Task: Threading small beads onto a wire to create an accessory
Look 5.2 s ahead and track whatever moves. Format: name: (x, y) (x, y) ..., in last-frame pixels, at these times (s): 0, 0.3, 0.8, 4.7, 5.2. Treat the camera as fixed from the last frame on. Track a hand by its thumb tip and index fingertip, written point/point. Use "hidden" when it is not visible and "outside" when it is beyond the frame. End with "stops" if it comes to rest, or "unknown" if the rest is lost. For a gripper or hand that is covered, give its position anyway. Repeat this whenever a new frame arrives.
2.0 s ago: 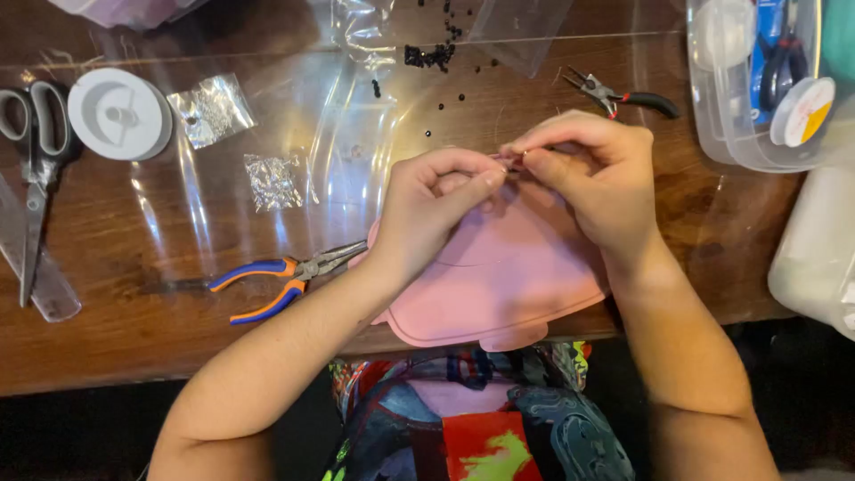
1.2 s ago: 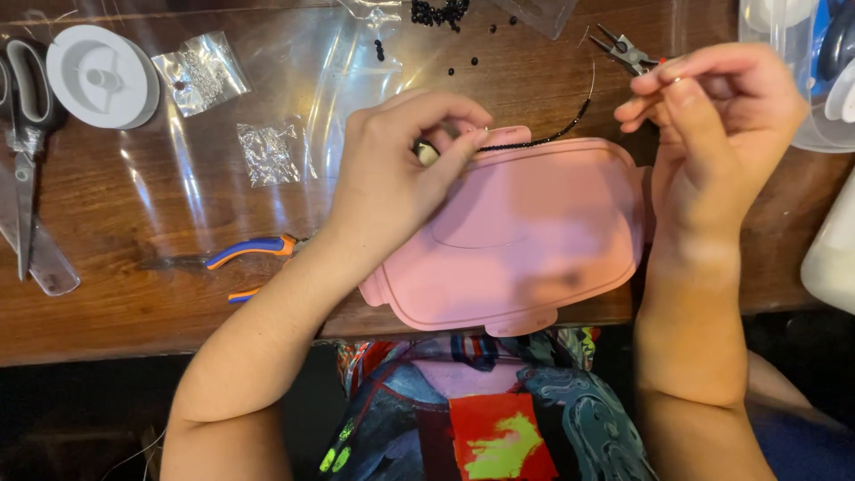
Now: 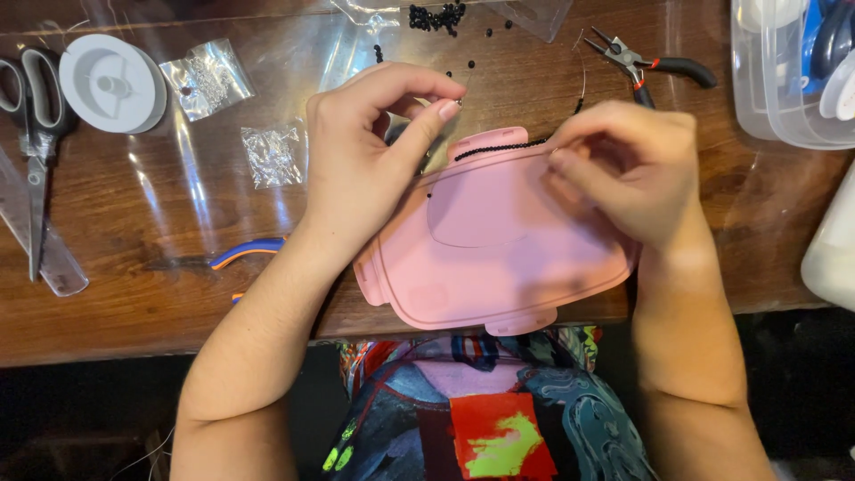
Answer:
left hand: (448, 103)/(457, 95) (442, 96)/(449, 88) (424, 87)/(428, 79) unknown
right hand: (546, 150)/(556, 147) (493, 241)/(483, 243) (508, 251)/(503, 246) (405, 238)/(411, 234) (422, 235)/(425, 234)

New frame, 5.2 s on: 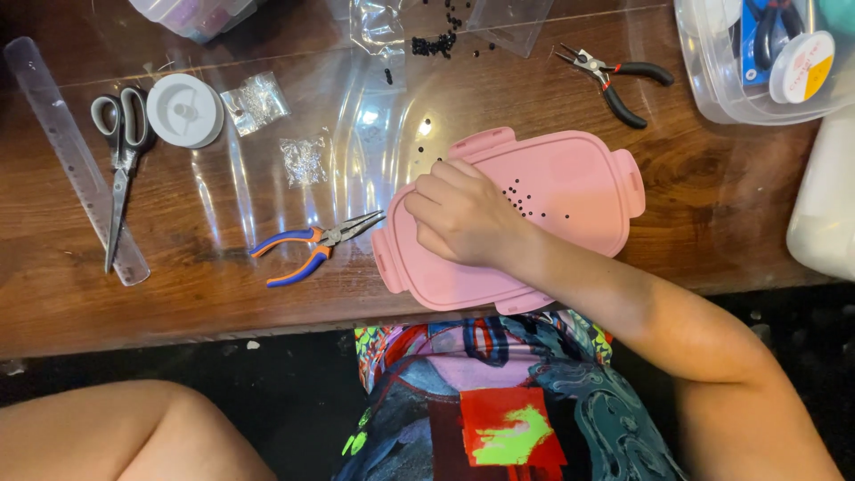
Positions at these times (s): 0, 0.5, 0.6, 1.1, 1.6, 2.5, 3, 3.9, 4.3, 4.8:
thin beading wire: hidden hidden (156, 224) hidden hidden hidden (265, 242) (261, 241) (263, 240) (333, 249)
right hand: (419, 212)/(423, 215) (468, 148)/(469, 166) (483, 140)/(487, 162) (450, 170)/(455, 165) (491, 106)/(485, 119) (479, 120)/(489, 113) (502, 110)/(493, 111) (497, 119)/(489, 115) (492, 119)/(496, 124) (486, 139)/(491, 133)

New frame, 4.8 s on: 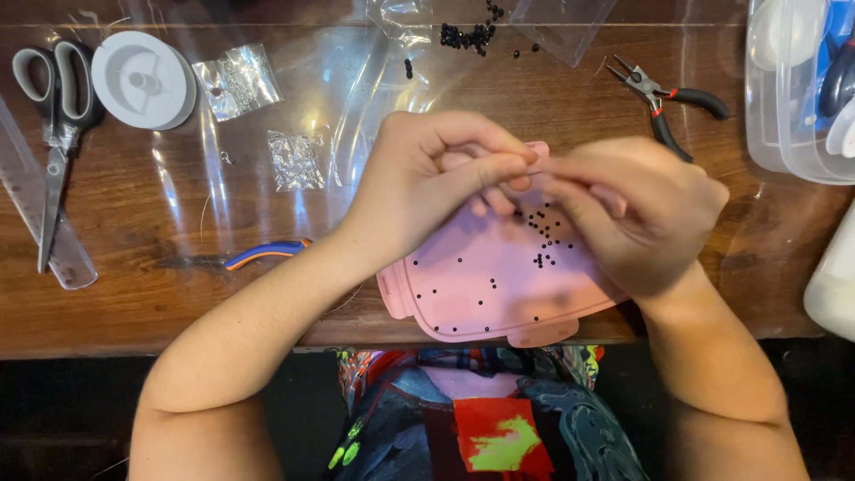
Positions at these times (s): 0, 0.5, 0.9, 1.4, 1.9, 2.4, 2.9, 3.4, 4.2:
thin beading wire: (341, 305) (360, 296) (371, 316) (540, 217) (542, 217) (544, 220) (543, 222) (542, 220) (544, 210)
left hand: (523, 173)/(528, 164) (490, 155)/(511, 156) (530, 199)/(503, 190) (544, 221)/(507, 209) (545, 221)/(507, 211) (546, 227)/(508, 214) (547, 230)/(509, 214) (546, 227)/(507, 212) (546, 224)/(542, 196)
right hand: (538, 185)/(543, 176) (518, 235)/(496, 224) (520, 221)/(514, 222) (555, 209)/(566, 181) (557, 212)/(569, 176) (548, 220)/(591, 192) (555, 214)/(594, 164) (551, 217)/(596, 164) (550, 208)/(594, 199)

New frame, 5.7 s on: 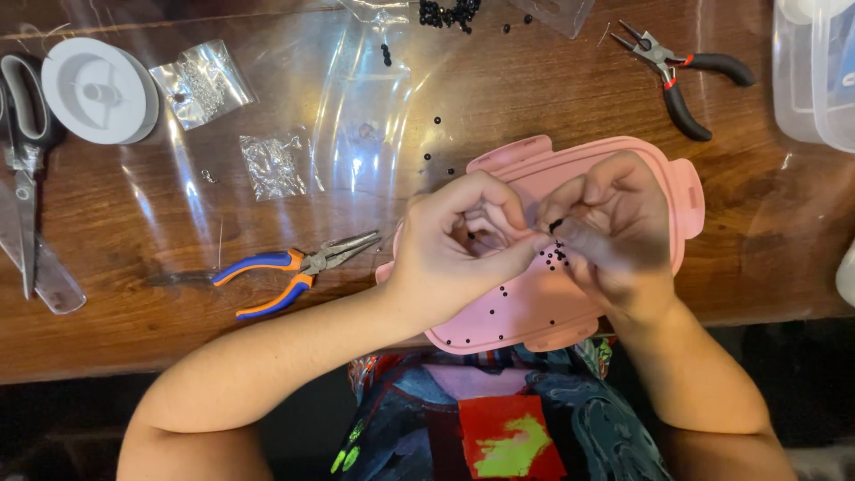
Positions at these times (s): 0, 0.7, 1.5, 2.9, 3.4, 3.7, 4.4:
right hand: (556, 227)/(594, 197) (557, 231)/(580, 207) (561, 230)/(590, 199) (562, 237)/(583, 182) (559, 242)/(589, 189) (567, 221)/(612, 167) (565, 231)/(603, 163)

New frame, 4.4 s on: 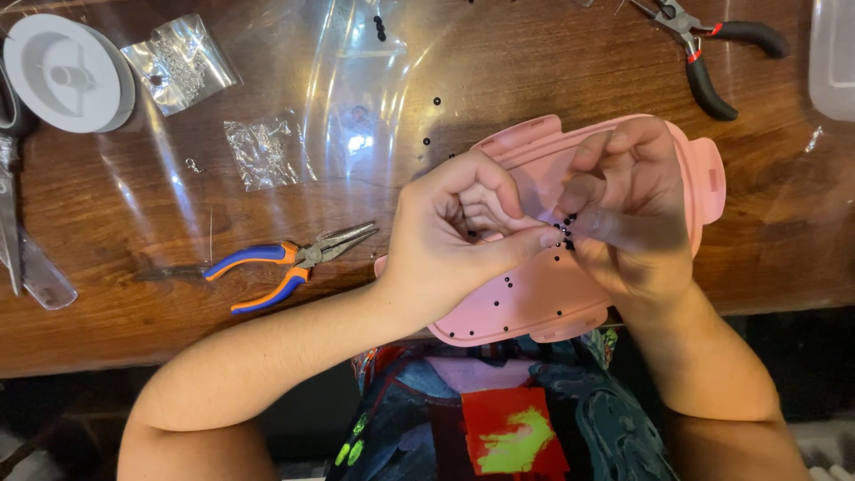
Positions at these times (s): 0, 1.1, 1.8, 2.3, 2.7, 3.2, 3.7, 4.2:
thin beading wire: (554, 227) (552, 226) (553, 227) (552, 228) (552, 229) (550, 223) (546, 233) (502, 179)
left hand: (558, 236)/(511, 219) (557, 234)/(512, 218) (557, 235)/(510, 220) (556, 233)/(511, 222) (557, 236)/(511, 224) (555, 252)/(515, 206) (535, 240)/(534, 219) (496, 185)/(489, 181)
right hand: (574, 223)/(617, 150) (576, 221)/(615, 148) (573, 225)/(615, 151) (580, 218)/(613, 148) (575, 221)/(610, 151) (575, 226)/(652, 179) (561, 222)/(590, 224) (490, 217)/(481, 217)

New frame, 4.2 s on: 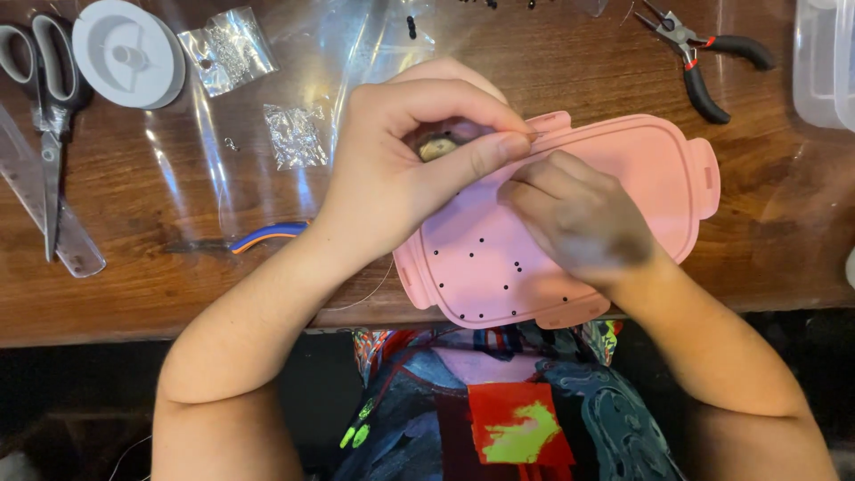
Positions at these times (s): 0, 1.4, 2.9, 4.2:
thin beading wire: (532, 136) (541, 158) (544, 169) (544, 160)
small black bead: hidden (573, 138) (571, 158) (563, 144)
left hand: (526, 142)/(520, 138) (545, 170)/(504, 145) (550, 180)/(510, 159) (548, 178)/(507, 152)
right hand: (506, 198)/(498, 197) (577, 145)/(603, 103) (570, 166)/(588, 105) (566, 144)/(555, 143)

